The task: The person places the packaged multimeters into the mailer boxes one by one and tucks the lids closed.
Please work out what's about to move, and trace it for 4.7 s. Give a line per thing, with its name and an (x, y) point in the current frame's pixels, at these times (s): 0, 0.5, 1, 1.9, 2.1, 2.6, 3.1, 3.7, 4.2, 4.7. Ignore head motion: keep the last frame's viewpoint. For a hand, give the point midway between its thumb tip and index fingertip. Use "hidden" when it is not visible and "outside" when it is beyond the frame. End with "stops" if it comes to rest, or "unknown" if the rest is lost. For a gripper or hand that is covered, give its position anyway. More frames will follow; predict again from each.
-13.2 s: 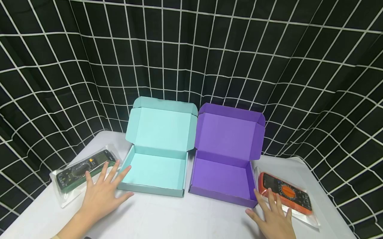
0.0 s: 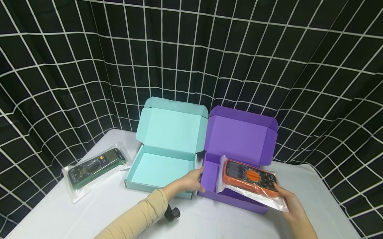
orange multimeter in plastic bag: hidden hidden (241, 174) (230, 174) (232, 175) (233, 178) (236, 179) (241, 181) stops
left hand: (208, 179) (209, 179) (209, 180) (209, 180) (209, 179) (209, 179) (209, 179) (210, 161) (208, 154) (213, 149)

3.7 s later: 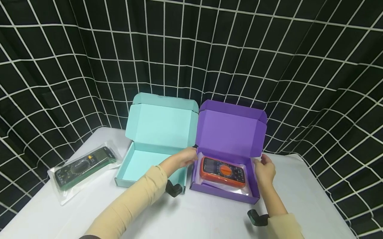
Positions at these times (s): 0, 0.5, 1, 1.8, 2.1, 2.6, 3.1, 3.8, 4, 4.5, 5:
purple mailer box: (227, 159) (227, 158) (228, 157) (228, 161) (229, 165) (229, 167) (228, 171) stops
left hand: (202, 155) (200, 149) (205, 144) (201, 147) (200, 151) (201, 150) (198, 147) (198, 149) (199, 152) (202, 165) (201, 175)
right hand: (263, 157) (266, 153) (267, 149) (270, 158) (271, 161) (271, 164) (274, 162) (274, 164) (273, 168) (273, 171) (270, 174)

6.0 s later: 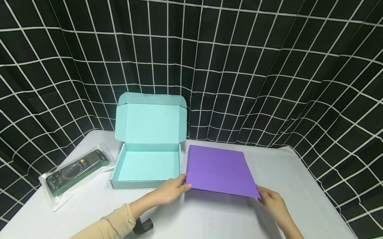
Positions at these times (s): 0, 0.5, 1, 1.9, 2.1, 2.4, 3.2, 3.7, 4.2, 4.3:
right hand: (262, 188) (262, 189) (261, 189) (260, 190) (260, 189) (260, 190) (260, 191) (260, 192) stops

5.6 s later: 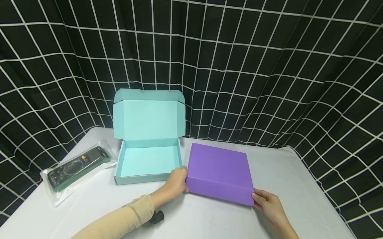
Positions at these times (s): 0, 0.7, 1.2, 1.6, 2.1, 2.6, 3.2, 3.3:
left hand: (192, 184) (191, 182) (191, 182) (191, 180) (190, 181) (191, 183) (176, 180) (174, 181)
right hand: (257, 194) (253, 191) (253, 191) (251, 194) (251, 191) (252, 184) (228, 176) (222, 175)

